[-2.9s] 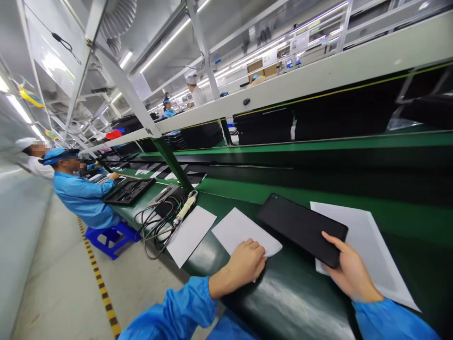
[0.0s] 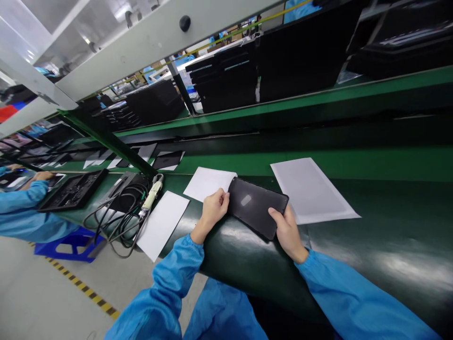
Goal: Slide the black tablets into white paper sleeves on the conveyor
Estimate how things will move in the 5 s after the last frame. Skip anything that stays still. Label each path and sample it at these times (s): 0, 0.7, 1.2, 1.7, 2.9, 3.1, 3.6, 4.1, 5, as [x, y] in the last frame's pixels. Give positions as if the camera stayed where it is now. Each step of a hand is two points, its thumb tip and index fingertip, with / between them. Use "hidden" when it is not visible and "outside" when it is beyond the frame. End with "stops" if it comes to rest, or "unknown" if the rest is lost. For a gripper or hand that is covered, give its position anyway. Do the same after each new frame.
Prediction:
white paper sleeve: [209, 185] [227, 192] [247, 197] [323, 192] [343, 184] stops
black tablet: [167, 160] [167, 160] [167, 160] [175, 159] [244, 187] [245, 187] [272, 177] [294, 157] [262, 187]
white paper sleeve: hidden hidden hidden hidden [242, 172] [243, 172] [232, 184] [235, 182] [201, 186]
left hand: [226, 194]/[221, 202] [243, 209]/[236, 217] [215, 185]/[215, 184] [182, 172]/[187, 165] [242, 210]/[246, 208] [234, 209]/[245, 213] [229, 203]/[235, 204] [236, 204]/[234, 209] [218, 194]/[212, 200]
right hand: [268, 206]/[268, 199] [249, 222]/[240, 208] [258, 209]/[262, 208] [342, 214]/[348, 209] [246, 203]/[243, 200] [247, 204]/[246, 204] [284, 190]/[287, 184] [304, 185]/[306, 174] [292, 204]/[281, 186]

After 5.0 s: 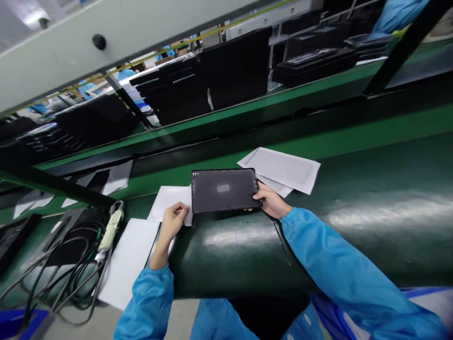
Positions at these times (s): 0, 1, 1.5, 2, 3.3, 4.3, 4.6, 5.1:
black tablet: [224, 190] [221, 196] [225, 198] [224, 204] hidden hidden hidden hidden
white paper sleeve: [170, 203] [177, 200] [182, 194] [201, 201] [282, 166] stops
white paper sleeve: [118, 177] [118, 177] [118, 177] [118, 177] [132, 172] [192, 210] [206, 202] [209, 200]
left hand: [189, 206]/[185, 214] [200, 195]/[199, 205] [205, 194]/[203, 201] [228, 200]/[222, 211] [136, 186]/[140, 183] [222, 221]/[226, 221] [211, 219]/[215, 221] [210, 216]/[212, 213]
right hand: [254, 198]/[243, 184] [240, 207]/[238, 190] [241, 205]/[238, 190] [233, 203]/[229, 204] [298, 179]/[301, 178] [229, 206]/[238, 217] [235, 198]/[244, 212] [241, 195]/[254, 208]

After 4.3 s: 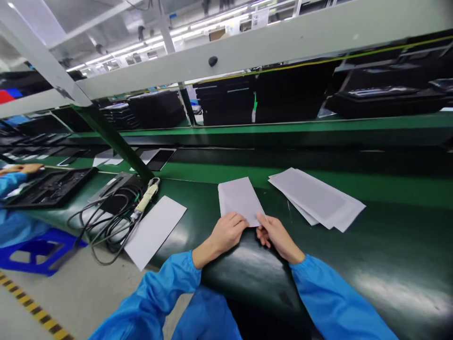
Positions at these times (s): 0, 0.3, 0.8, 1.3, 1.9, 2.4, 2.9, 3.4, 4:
white paper sleeve: [240, 200] [248, 198] [251, 200] [255, 204] [258, 205] [258, 205] [263, 206] [264, 206] [251, 213]
left hand: [243, 224]/[246, 226] [232, 219]/[235, 222] [234, 216]/[234, 214] [226, 200]/[223, 206] [221, 198]/[217, 204] [224, 201]/[220, 204] [224, 206]/[221, 208] [223, 208]/[221, 209] [227, 204]/[227, 204]
right hand: [256, 212]/[258, 227] [265, 207]/[265, 224] [271, 206]/[277, 224] [280, 204]/[279, 204] [280, 204]/[287, 206] [280, 205]/[287, 205] [283, 206]/[293, 211] [286, 206]/[296, 210] [280, 204]/[279, 207]

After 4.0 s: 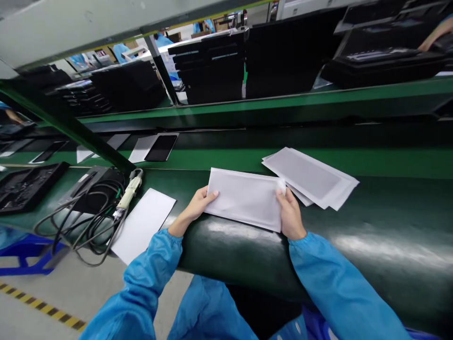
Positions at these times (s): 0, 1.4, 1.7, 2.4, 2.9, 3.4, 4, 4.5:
white paper sleeve: [245, 198] hidden [316, 175] stops
black tablet: [161, 147] [171, 146] [173, 145] [237, 195] [268, 186] [270, 184] [266, 190] [263, 198]
white paper sleeve: hidden hidden hidden [217, 181] [207, 182] [196, 184] stops
left hand: [218, 193]/[219, 191] [157, 165]/[166, 157] [164, 159]/[167, 159] [234, 219]/[243, 210] [211, 208]/[219, 206] [209, 198]/[207, 203] [218, 196]/[206, 204] [214, 200]/[208, 204]

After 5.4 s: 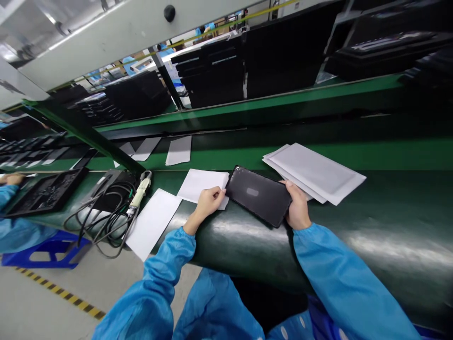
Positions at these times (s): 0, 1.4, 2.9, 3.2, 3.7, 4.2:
black tablet: [258, 195] [261, 209] hidden hidden hidden hidden
white paper sleeve: [203, 187] [229, 191] [249, 196] [252, 191] [242, 194] [250, 190]
white paper sleeve: [179, 150] [179, 150] [197, 147] [199, 146] [219, 161] [225, 188]
left hand: [224, 190]/[216, 200] [257, 204]/[246, 212] [194, 164]/[196, 160] [192, 163]/[197, 160] [212, 171]/[216, 171] [242, 222]/[245, 219]
right hand: [285, 181]/[278, 185] [271, 186]/[263, 191] [277, 192]/[275, 185] [277, 192]/[280, 186] [264, 195]/[265, 187] [257, 202]/[261, 192]

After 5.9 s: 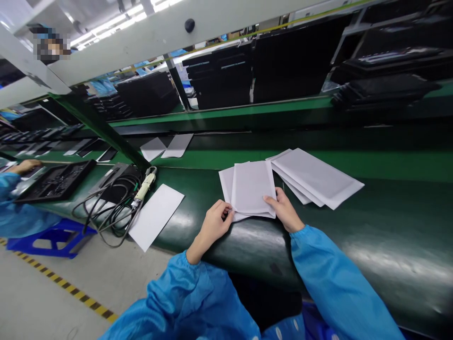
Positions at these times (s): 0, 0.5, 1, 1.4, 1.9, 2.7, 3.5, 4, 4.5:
white paper sleeve: [254, 187] [251, 188] [243, 190] [261, 177] [284, 175] [319, 173] [316, 201] [338, 213] [370, 231]
white paper sleeve: [228, 187] [232, 193] [230, 207] hidden hidden hidden hidden hidden hidden
white paper sleeve: [178, 145] [178, 145] [178, 145] [178, 145] [178, 145] [178, 145] [178, 145] [190, 144] [177, 148]
left hand: [231, 211]/[232, 211] [235, 219]/[233, 220] [228, 179]/[222, 173] [239, 169]/[229, 160] unknown
right hand: [263, 196]/[268, 191] [266, 195]/[270, 191] [261, 196]/[264, 190] [273, 192]/[273, 183] unknown

